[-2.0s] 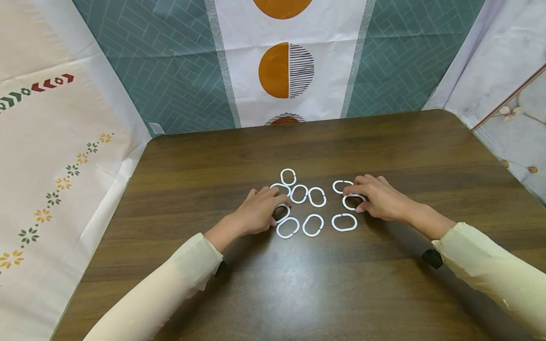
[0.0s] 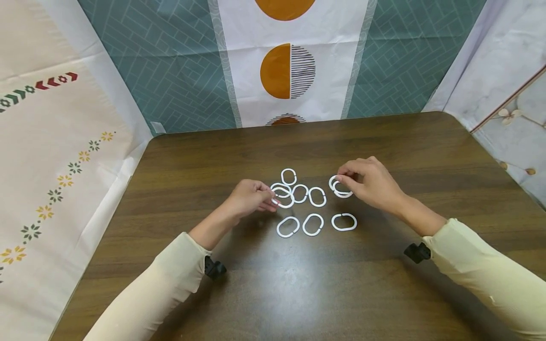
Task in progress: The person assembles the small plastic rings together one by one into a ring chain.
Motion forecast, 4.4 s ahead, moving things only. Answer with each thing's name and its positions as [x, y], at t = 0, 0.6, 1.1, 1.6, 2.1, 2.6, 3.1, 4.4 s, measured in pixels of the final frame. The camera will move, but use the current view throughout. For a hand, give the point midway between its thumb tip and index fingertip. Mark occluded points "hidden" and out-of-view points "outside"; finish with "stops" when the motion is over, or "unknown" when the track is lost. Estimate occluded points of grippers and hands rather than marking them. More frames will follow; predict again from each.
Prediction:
white plastic ring: [282, 197] [289, 194] [292, 194] [294, 196] [295, 194] [299, 197] [314, 200] [287, 192]
white plastic ring: [340, 186] [323, 191] [310, 193] [305, 198] [305, 196] [308, 190] [307, 187] [294, 178]
left hand: [272, 196] [279, 196] [282, 195] [287, 197] [287, 194] [291, 201] [290, 196] [281, 181]
right hand: [336, 179] [319, 184] [305, 186] [301, 190] [302, 188] [305, 182] [305, 179] [330, 174]

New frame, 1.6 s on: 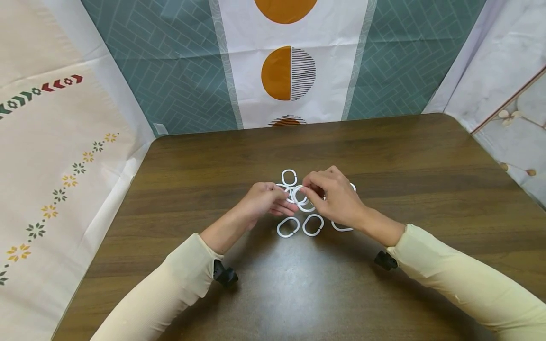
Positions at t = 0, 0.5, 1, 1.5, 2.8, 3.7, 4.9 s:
white plastic ring: [294, 196] [295, 194] [299, 197] [313, 199] [287, 192] [286, 196] [283, 197]
white plastic ring: [305, 198] [305, 196] [308, 190] [306, 187] [294, 178] [292, 179] [290, 181]
left hand: [287, 197] [287, 194] [291, 201] [290, 196] [281, 181] [280, 183] [277, 183]
right hand: [301, 190] [302, 188] [304, 182] [304, 179] [329, 174] [340, 189] [346, 181]

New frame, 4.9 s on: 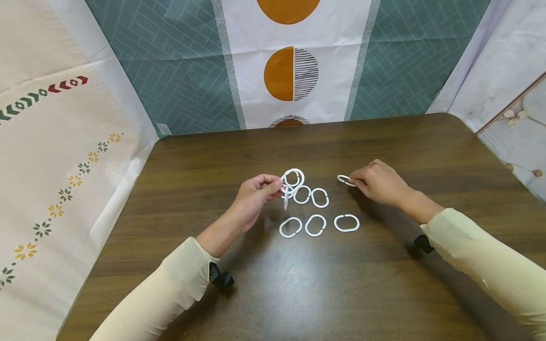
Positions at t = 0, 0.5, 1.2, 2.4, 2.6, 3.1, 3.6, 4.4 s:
white plastic ring: [286, 197] [288, 197] [289, 198] [301, 194] [303, 193] [297, 195] [287, 189] [282, 197]
white plastic ring: [293, 181] [295, 181] [297, 183] [299, 183] [299, 183] [295, 186] [290, 180] [282, 184]
white plastic ring: [347, 180] [340, 169] [324, 162] [296, 169] [295, 169] [288, 171] [290, 163] [285, 165]
left hand: [279, 184] [281, 184] [283, 185] [288, 184] [286, 183] [290, 185] [281, 172] [273, 173]
right hand: [349, 181] [345, 169] [330, 162] [302, 169] [301, 170] [295, 171] [301, 181] [334, 197]

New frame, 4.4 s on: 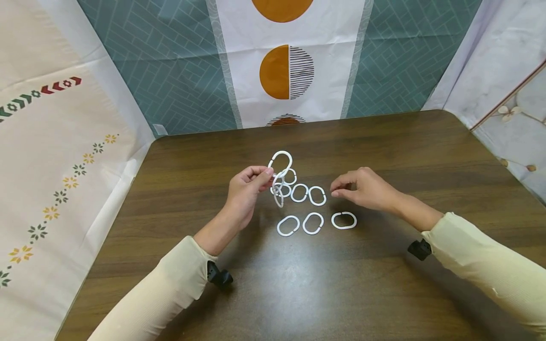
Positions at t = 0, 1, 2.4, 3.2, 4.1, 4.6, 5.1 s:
white plastic ring: [279, 196] [281, 197] [283, 194] [292, 197] [295, 203] [295, 200] [287, 202]
white plastic ring: [278, 183] [280, 184] [282, 186] [289, 189] [294, 193] [292, 191] [287, 190]
white plastic ring: [281, 164] [282, 165] [286, 167] [291, 172] [291, 180] [290, 178] [286, 178]
white plastic ring: [344, 221] [344, 219] [330, 174] [309, 157] [287, 164] [284, 166] [287, 162]
left hand: [269, 172] [271, 172] [274, 174] [280, 177] [283, 179] [284, 177] [278, 171]
right hand: [330, 195] [337, 225] [332, 178] [310, 157] [288, 166] [286, 167] [292, 170]

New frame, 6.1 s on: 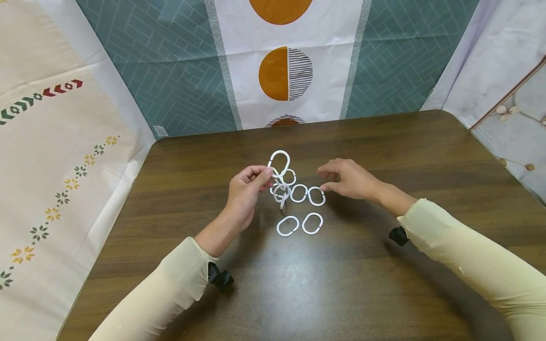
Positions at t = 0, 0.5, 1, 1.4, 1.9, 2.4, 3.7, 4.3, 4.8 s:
white plastic ring: [283, 199] [284, 201] [283, 200] [283, 200] [284, 200] [285, 202] [291, 203] [296, 214] [286, 209]
white plastic ring: [281, 191] [282, 190] [283, 190] [283, 191] [285, 192] [285, 194] [296, 193] [291, 202] [278, 201]
white plastic ring: [278, 180] [279, 179] [279, 179] [278, 179] [280, 180] [282, 181] [288, 184] [285, 193] [271, 190]
white plastic ring: [279, 164] [279, 164] [279, 164] [278, 164] [280, 166] [282, 167] [289, 172] [280, 185] [269, 180]
white plastic ring: [317, 196] [316, 196] [318, 196] [319, 194] [314, 170] [307, 152] [284, 157] [276, 164] [269, 160]
left hand: [269, 171] [269, 171] [269, 171] [268, 172] [270, 173] [272, 175] [272, 173] [278, 178] [263, 170]
right hand: [317, 182] [309, 197] [312, 199] [312, 195] [308, 170] [303, 152] [279, 158] [272, 164] [286, 159]

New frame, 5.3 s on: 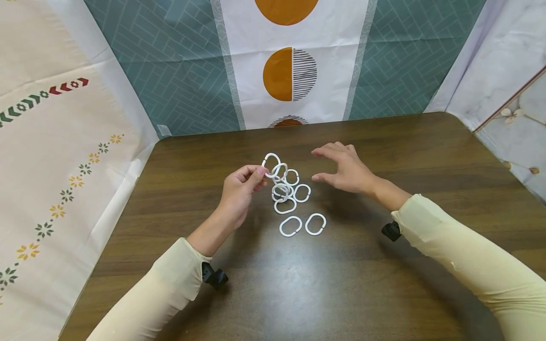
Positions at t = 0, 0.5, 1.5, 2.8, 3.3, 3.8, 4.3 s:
white plastic ring: [282, 193] [283, 193] [282, 193] [279, 201] stops
white plastic ring: [282, 187] [281, 187] [280, 185] [274, 193] [283, 197] stops
white plastic ring: [280, 174] [279, 175] [276, 174] [273, 186] [280, 190] stops
white plastic ring: [271, 166] [271, 166] [268, 166] [275, 170] [285, 176] stops
white plastic ring: [302, 193] [302, 193] [301, 193] [307, 158] [299, 151] [277, 165] [279, 172]
left hand: [264, 171] [263, 171] [260, 172] [264, 176] [272, 182] [276, 184] [272, 183]
right hand: [310, 166] [305, 174] [297, 194] [305, 159] [295, 152] [274, 166] [277, 172]

